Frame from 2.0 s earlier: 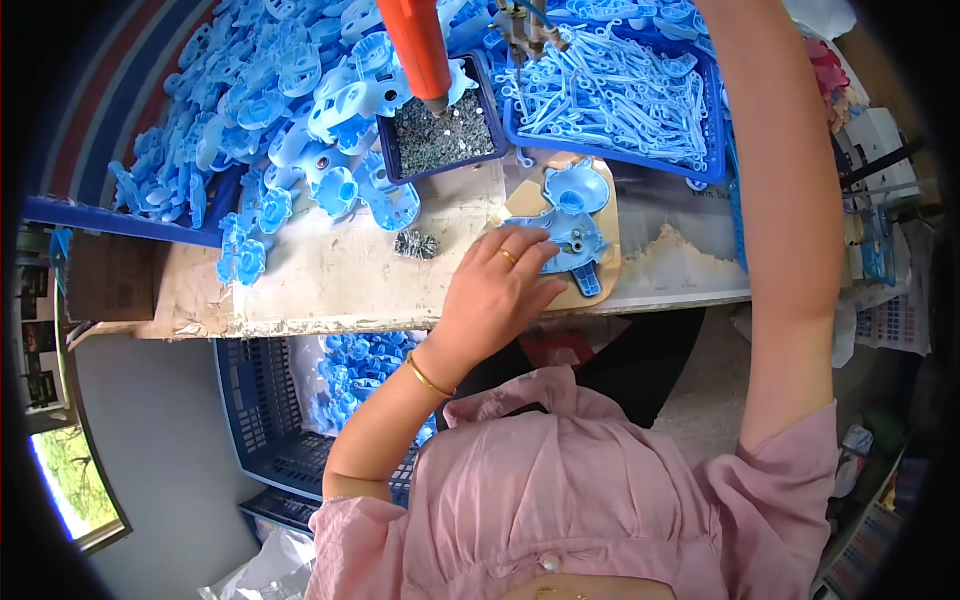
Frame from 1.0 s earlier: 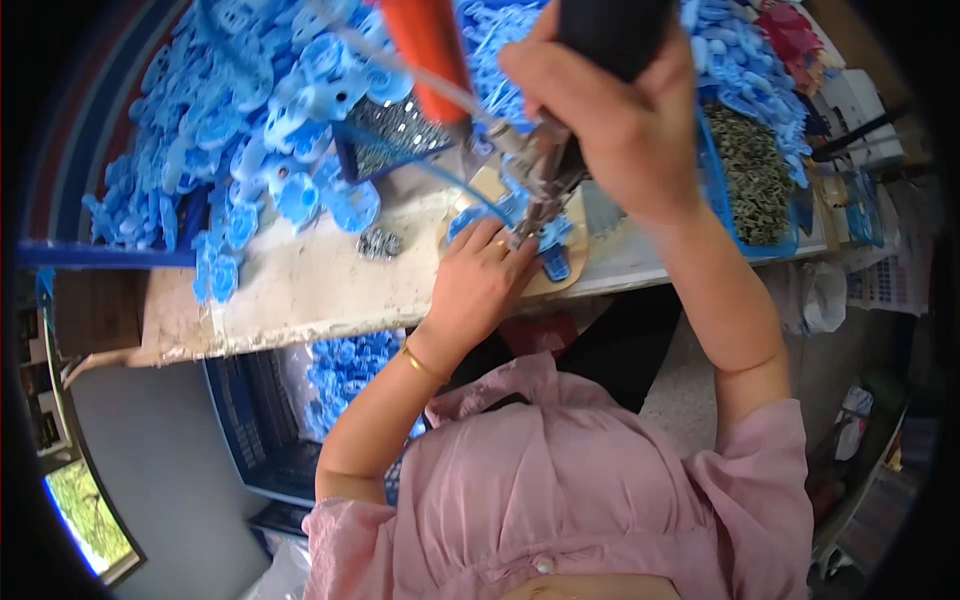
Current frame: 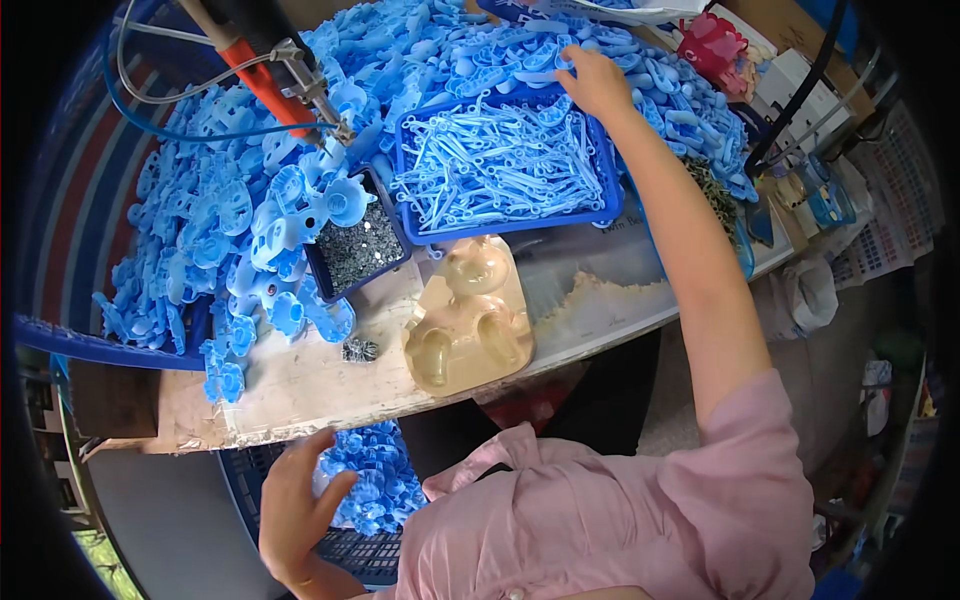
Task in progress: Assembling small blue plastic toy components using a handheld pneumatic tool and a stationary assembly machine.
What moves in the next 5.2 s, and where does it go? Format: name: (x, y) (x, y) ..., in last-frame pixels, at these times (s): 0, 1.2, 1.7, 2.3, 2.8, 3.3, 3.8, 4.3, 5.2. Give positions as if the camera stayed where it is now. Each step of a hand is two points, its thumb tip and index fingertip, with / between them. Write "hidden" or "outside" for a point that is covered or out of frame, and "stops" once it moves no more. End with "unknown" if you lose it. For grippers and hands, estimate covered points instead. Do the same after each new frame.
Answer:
blue toy body shell: hidden hidden hidden (214, 233) (427, 314) (468, 304) (465, 304) (472, 314) (463, 311)
small blue toy leg: (564, 63) (495, 331) (508, 351) stops
small blue toy leg: hidden (531, 82) (440, 335) (434, 371) stops
left hand: (353, 478)/(329, 434) (515, 368)/(506, 336) (456, 376)/(451, 356) (212, 259)/(189, 232) (403, 353)/(385, 317) (452, 373)/(418, 313) (453, 359)/(435, 313) (451, 360)/(434, 314) (514, 347)/(527, 326)
right hand: (561, 73)/(567, 52) (550, 90)/(539, 66) (437, 340)/(455, 316) (435, 332)/(458, 321) (459, 364)/(425, 350) (493, 349)/(466, 339) (487, 353)/(473, 344) (518, 201)/(523, 194) (668, 209)/(663, 196)

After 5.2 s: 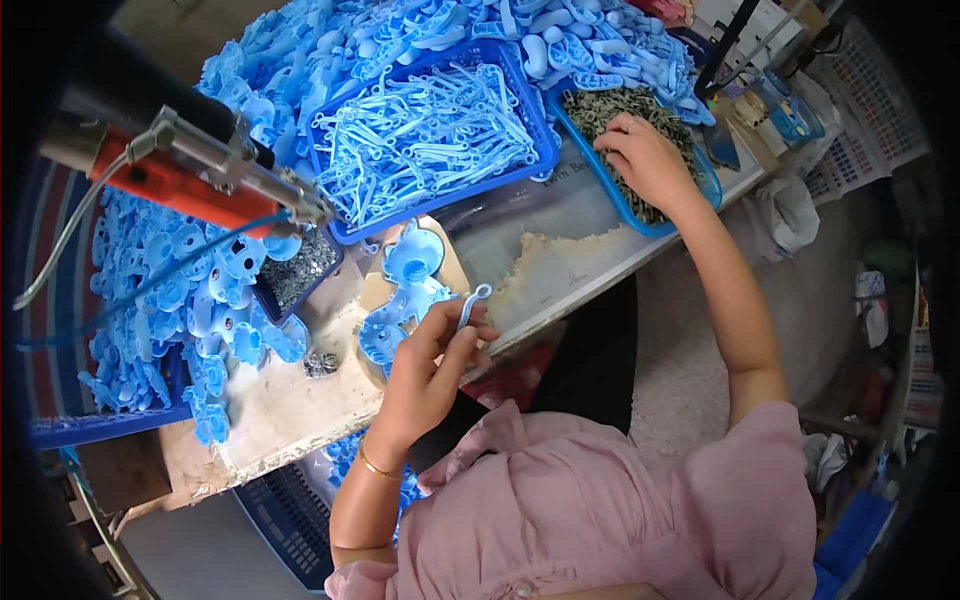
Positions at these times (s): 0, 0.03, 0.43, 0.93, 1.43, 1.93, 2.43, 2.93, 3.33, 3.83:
orange electric screwdriver: (180, 187) (180, 187) (180, 187) (180, 187) (180, 187) (180, 187) (180, 187) (180, 187) (180, 187) (187, 225)
thin blue rod with ring end: (473, 304) (472, 302) (458, 302) (465, 301) (481, 316) (421, 314) (415, 313) (421, 317) (414, 317) hidden
small metal spring: hidden hidden (598, 144) (468, 287) (476, 304) (450, 290) (439, 290) hidden hidden hidden
left hand: (467, 332)/(477, 306) (470, 332)/(479, 304) (453, 314)/(462, 311) (461, 309)/(448, 309) (472, 322)/(464, 315) (419, 341)/(383, 302) (402, 336)/(380, 316) (403, 337)/(389, 325) (400, 330)/(393, 329) (331, 298)/(319, 288)
right hand: (617, 148)/(609, 135) (615, 149)/(608, 138) (601, 141)/(592, 136) (472, 287)/(463, 287) (476, 297)/(476, 301) (449, 297)/(438, 274) (439, 297)/(431, 277) (448, 311)/(439, 296) (422, 306)/(412, 293) (203, 204)/(170, 164)

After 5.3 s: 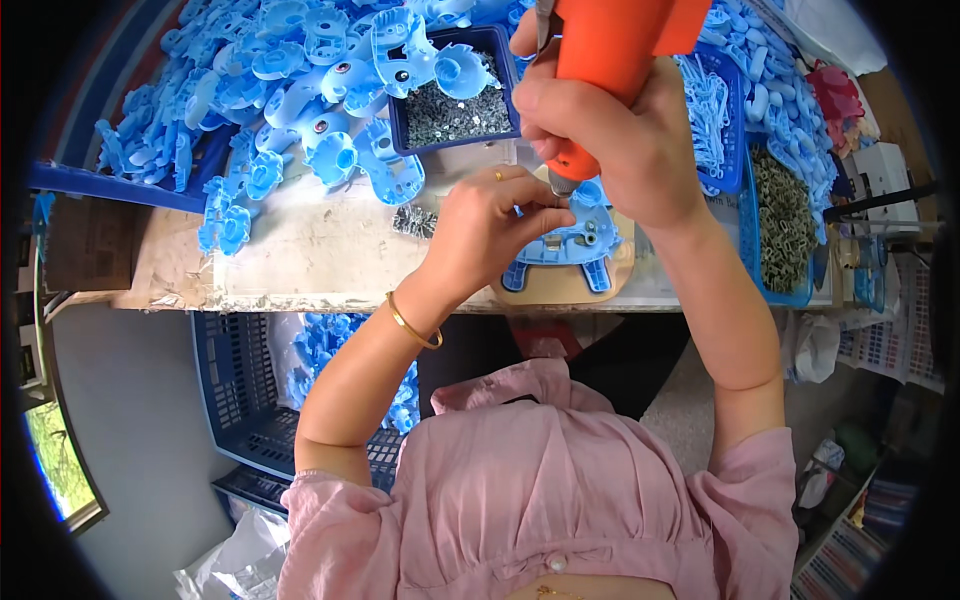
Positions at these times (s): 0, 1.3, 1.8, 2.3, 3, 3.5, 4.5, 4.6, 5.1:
orange electric screwdriver: (607, 60) (556, 108) (554, 93) (465, 1) stops
black pneumatic screwdriver with metal nozzle: (577, 48) (577, 48) (577, 48) (577, 48) (687, 124) (711, 83) outside stops
small blue toy leg: hidden hidden hidden hidden hidden hidden (764, 141) (715, 182) (666, 242)
left hand: (569, 227)/(548, 213) (533, 261)/(514, 190) (539, 260)/(516, 190) (555, 271)/(552, 223) (574, 270)/(575, 252) (570, 270)/(572, 257) (510, 330)/(546, 277) (589, 296)/(646, 241) (595, 277)/(620, 242)
right hand: (531, 80)/(525, 25) (486, 157)/(490, 135) (485, 138)/(492, 106) unknown

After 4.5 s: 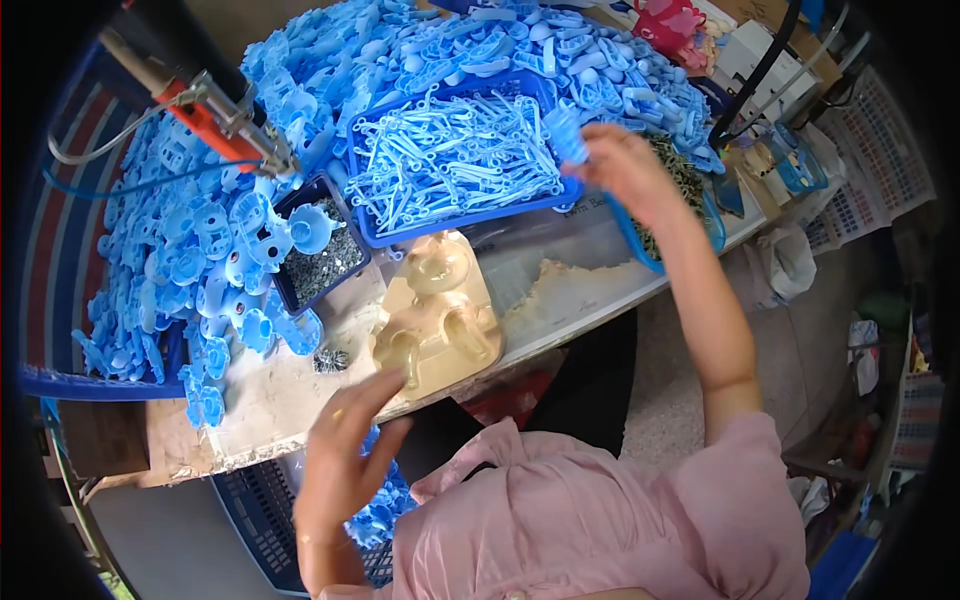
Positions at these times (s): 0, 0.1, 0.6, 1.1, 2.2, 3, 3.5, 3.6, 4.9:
blue toy body shell: (278, 240) (278, 240) (278, 240) (278, 240) (281, 302) (412, 313) (415, 313) (414, 312) (425, 308)
small blue toy leg: (566, 136) (504, 223) (466, 311) (397, 341) (368, 390) (368, 390) (368, 390) (368, 390) hidden
small blue toy leg: hidden hidden hidden (537, 118) (469, 334) hidden hidden hidden (479, 349)
left hand: (399, 426)/(396, 380) (450, 375)/(460, 315) (465, 352)/(463, 316) (424, 375)/(420, 349) (340, 330)/(326, 323) (410, 371)/(366, 317) (412, 372)/(376, 319) (413, 372)/(377, 318) (425, 357)/(398, 308)
right hand: (586, 145)/(577, 136) (537, 220)/(523, 207) (606, 68)/(619, 56) (566, 117)/(559, 118) (472, 313)/(465, 306) (460, 352)/(426, 349) (465, 349)/(428, 352) (463, 353)/(428, 354) (484, 117)/(486, 114)

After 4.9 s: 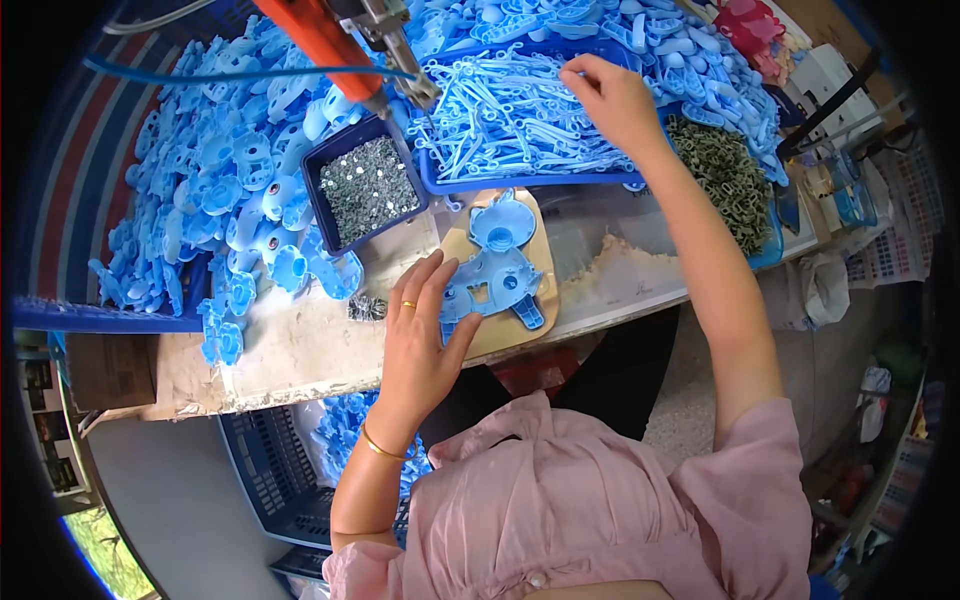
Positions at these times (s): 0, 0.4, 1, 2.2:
thin blue rod with ring end: (571, 75) (536, 276) (544, 279) (543, 307)
left hand: (474, 318)/(454, 262) (538, 301)/(534, 266) (529, 295)/(533, 286) (537, 316)/(533, 302)
right hand: (567, 78)/(568, 76) (572, 271)/(564, 258) (722, 172)/(730, 171) (551, 298)/(539, 285)

